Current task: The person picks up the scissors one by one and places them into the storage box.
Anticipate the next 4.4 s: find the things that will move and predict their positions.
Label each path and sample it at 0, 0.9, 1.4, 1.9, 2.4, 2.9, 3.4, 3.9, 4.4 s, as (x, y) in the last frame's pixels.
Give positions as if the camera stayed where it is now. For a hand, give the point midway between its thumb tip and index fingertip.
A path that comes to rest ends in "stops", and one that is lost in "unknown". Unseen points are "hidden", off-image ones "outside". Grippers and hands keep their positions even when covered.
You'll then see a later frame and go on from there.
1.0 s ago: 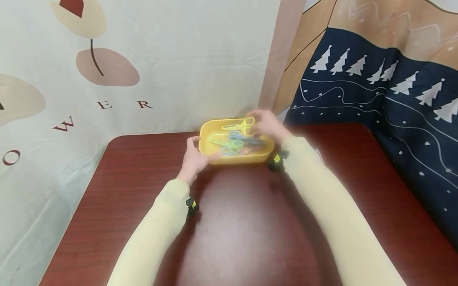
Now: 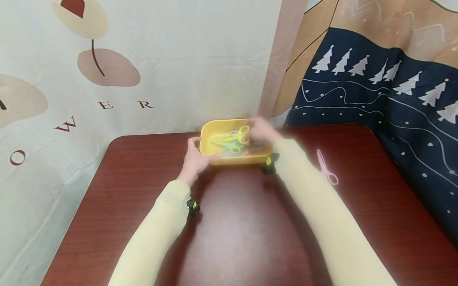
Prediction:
right hand: (237, 134) (243, 131) (248, 128) (259, 125) (271, 129) (284, 135) (296, 141) (308, 148) (318, 157)

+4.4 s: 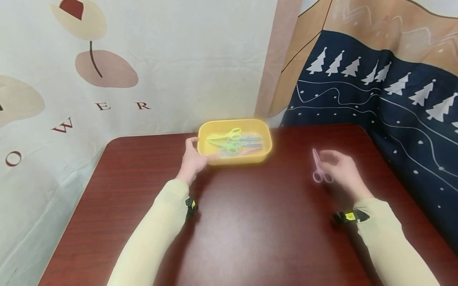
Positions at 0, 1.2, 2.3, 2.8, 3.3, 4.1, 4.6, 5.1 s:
pink scissors: (319, 168) (319, 167) (320, 168) (321, 167) (320, 168) (316, 161) stops
right hand: (313, 156) (312, 171) (317, 174) (318, 175) (315, 173) (315, 164) stops

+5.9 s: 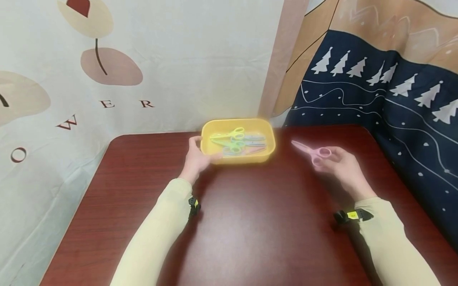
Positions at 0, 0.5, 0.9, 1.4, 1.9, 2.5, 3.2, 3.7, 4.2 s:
pink scissors: (311, 152) (306, 147) (299, 143) (292, 138) (280, 134) (265, 133) (250, 133) (242, 133) hidden
right hand: (312, 154) (308, 149) (300, 145) (292, 140) (281, 136) (265, 134) (252, 133) (244, 130) unknown

